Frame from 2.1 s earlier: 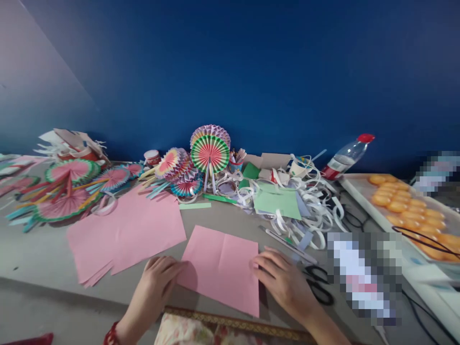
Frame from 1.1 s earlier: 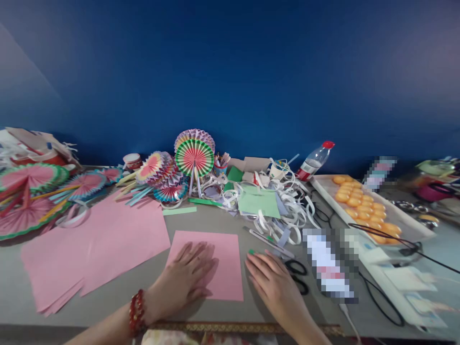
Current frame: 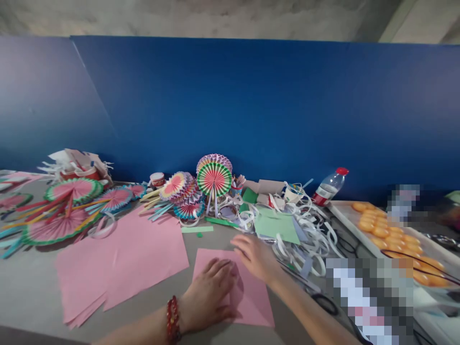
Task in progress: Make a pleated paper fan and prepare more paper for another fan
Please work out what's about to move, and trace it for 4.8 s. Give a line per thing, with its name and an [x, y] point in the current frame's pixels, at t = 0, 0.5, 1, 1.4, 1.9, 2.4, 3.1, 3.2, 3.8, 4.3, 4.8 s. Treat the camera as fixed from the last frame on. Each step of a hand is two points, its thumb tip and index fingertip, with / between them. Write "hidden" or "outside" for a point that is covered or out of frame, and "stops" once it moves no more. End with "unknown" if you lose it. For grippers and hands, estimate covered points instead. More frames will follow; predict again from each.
pink paper sheet with center crease: [231, 285] [233, 289] [251, 282] stops
pink paper sheet: [146, 257] [146, 257] [146, 257] [146, 257] [146, 257] [146, 257] [146, 257] [146, 257] [147, 256] [154, 258] [226, 301]
light green paper strip: [197, 229] [197, 229] [197, 229] [195, 230] [193, 231] [191, 232] [193, 229] [210, 236] [199, 233] stops
dark green paper strip: [221, 222] [221, 222] [230, 223] [218, 222] [222, 233] [227, 239] stops
left hand: [240, 318]/[241, 277] [214, 276]/[213, 251] [224, 232]/[225, 228] [216, 217]/[219, 218] [211, 236]/[215, 230] [213, 253]/[221, 243] [205, 242]/[214, 235] [195, 235]/[203, 232] [164, 248]/[164, 234] [154, 227]/[155, 228] [248, 264]/[244, 273]
right hand: [240, 249]/[230, 244] [250, 278]/[239, 268] [250, 277]/[239, 268] [249, 277]/[239, 269] [250, 279]/[240, 269] [250, 279]/[240, 269] [251, 279]/[241, 272] [252, 280]/[241, 272] [253, 279]/[241, 271] [251, 277]/[240, 270] [265, 305]/[246, 301]

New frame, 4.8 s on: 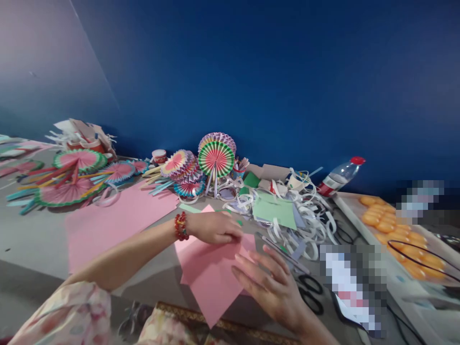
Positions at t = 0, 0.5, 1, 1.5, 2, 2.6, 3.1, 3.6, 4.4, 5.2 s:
pink paper sheet: [213, 268] [220, 273] [222, 260] [224, 254] [223, 251] stops
left hand: [240, 240]/[235, 248] [209, 328]/[215, 300] [200, 274]/[204, 249] [201, 282]/[213, 259] [210, 289]/[216, 254] [210, 287]/[214, 253] [211, 289]/[213, 255] stops
right hand: [251, 277]/[234, 272] [250, 309]/[237, 310] [241, 264]/[236, 267] [232, 247]/[234, 251] [233, 242]/[233, 245] [232, 239]/[233, 246] [232, 239]/[233, 246] [231, 238]/[233, 245] [231, 238]/[232, 246] [244, 241]/[242, 233]

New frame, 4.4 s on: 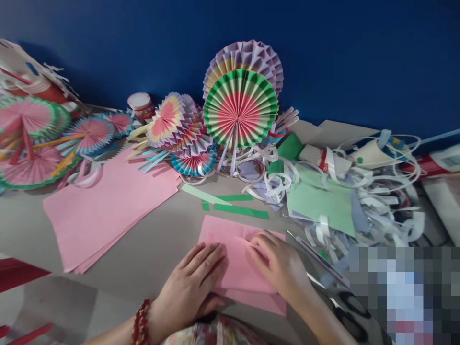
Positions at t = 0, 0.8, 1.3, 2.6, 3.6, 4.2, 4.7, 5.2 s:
left hand: [224, 305]/[228, 261] [221, 299]/[227, 261] [222, 298]/[228, 260] [223, 308]/[225, 262] outside/[240, 292] outside/[237, 292] [200, 338]/[212, 291] [196, 326]/[209, 291]
right hand: [254, 244]/[254, 253] [271, 249]/[269, 237] [274, 250]/[269, 246] [251, 314]/[244, 294] [247, 316]/[242, 296] [247, 316]/[241, 294] [256, 314]/[246, 295] [283, 319]/[266, 298]

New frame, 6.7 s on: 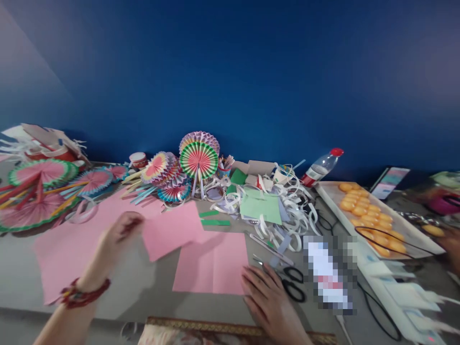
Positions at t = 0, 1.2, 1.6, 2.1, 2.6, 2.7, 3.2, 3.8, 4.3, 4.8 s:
pink paper sheet: [173, 231] [143, 225] stops
left hand: [143, 225]/[142, 223] [186, 248]/[195, 235] [182, 243]/[191, 232] [179, 236]/[183, 231] [182, 240]/[185, 231] [182, 240]/[185, 231] [181, 241]/[185, 228] [182, 243]/[185, 228] [177, 240]/[184, 232] [178, 239]/[185, 230]
right hand: [248, 296]/[238, 278] [240, 282]/[232, 264] [240, 281]/[232, 264] [242, 278]/[235, 259] [242, 277]/[236, 259] [243, 277]/[236, 260] [244, 279]/[236, 261] [278, 247]/[270, 237] [281, 217]/[272, 212] [295, 204]/[286, 201]

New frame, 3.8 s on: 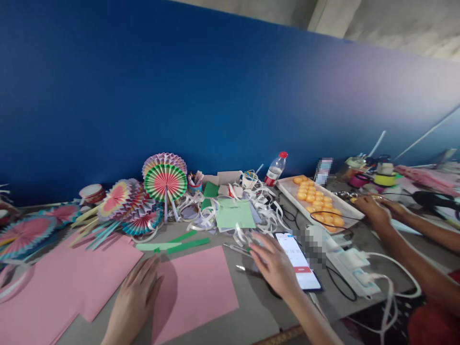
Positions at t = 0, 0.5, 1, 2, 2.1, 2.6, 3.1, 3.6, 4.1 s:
stack of light green and lavender paper: [235, 215] [233, 214] [235, 212] [237, 225] [237, 225] [234, 212] [228, 195] [231, 199] [236, 210]
right hand: [256, 252]/[247, 245] [253, 221]/[246, 219] [263, 207]/[256, 205] [272, 194]/[275, 191] [267, 196]/[269, 194] [253, 211]/[242, 203] [253, 198]/[249, 198] [254, 201]/[251, 202] [262, 227]/[265, 229]

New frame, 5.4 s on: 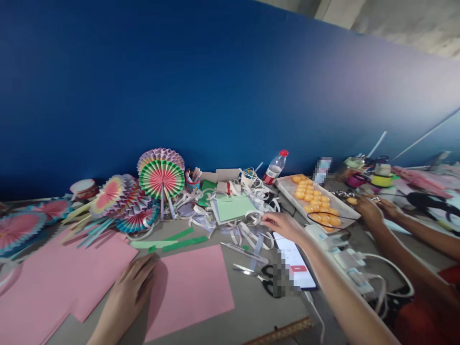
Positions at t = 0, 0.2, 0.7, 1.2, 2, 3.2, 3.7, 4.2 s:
pink paper sheet with center crease: [190, 287] [190, 287] [190, 287] [190, 287] [190, 287] [190, 287] [190, 287] [187, 310]
thin roll of white tape: [255, 219] [260, 224] [260, 227] [255, 230] [206, 262] [202, 272] [213, 265] [205, 281]
left hand: [152, 277]/[158, 260] [152, 278]/[158, 260] [152, 277]/[158, 260] [153, 278]/[159, 260] [189, 263]/[191, 261] [182, 266]/[181, 276] [184, 300]/[193, 271] [175, 301]/[182, 287]
right hand: [264, 223]/[264, 224] [268, 222]/[270, 225] [268, 217]/[267, 223] [265, 221]/[266, 228] [220, 277]/[218, 278] [210, 289]/[211, 294] [222, 280]/[225, 286] [213, 297]/[216, 303]

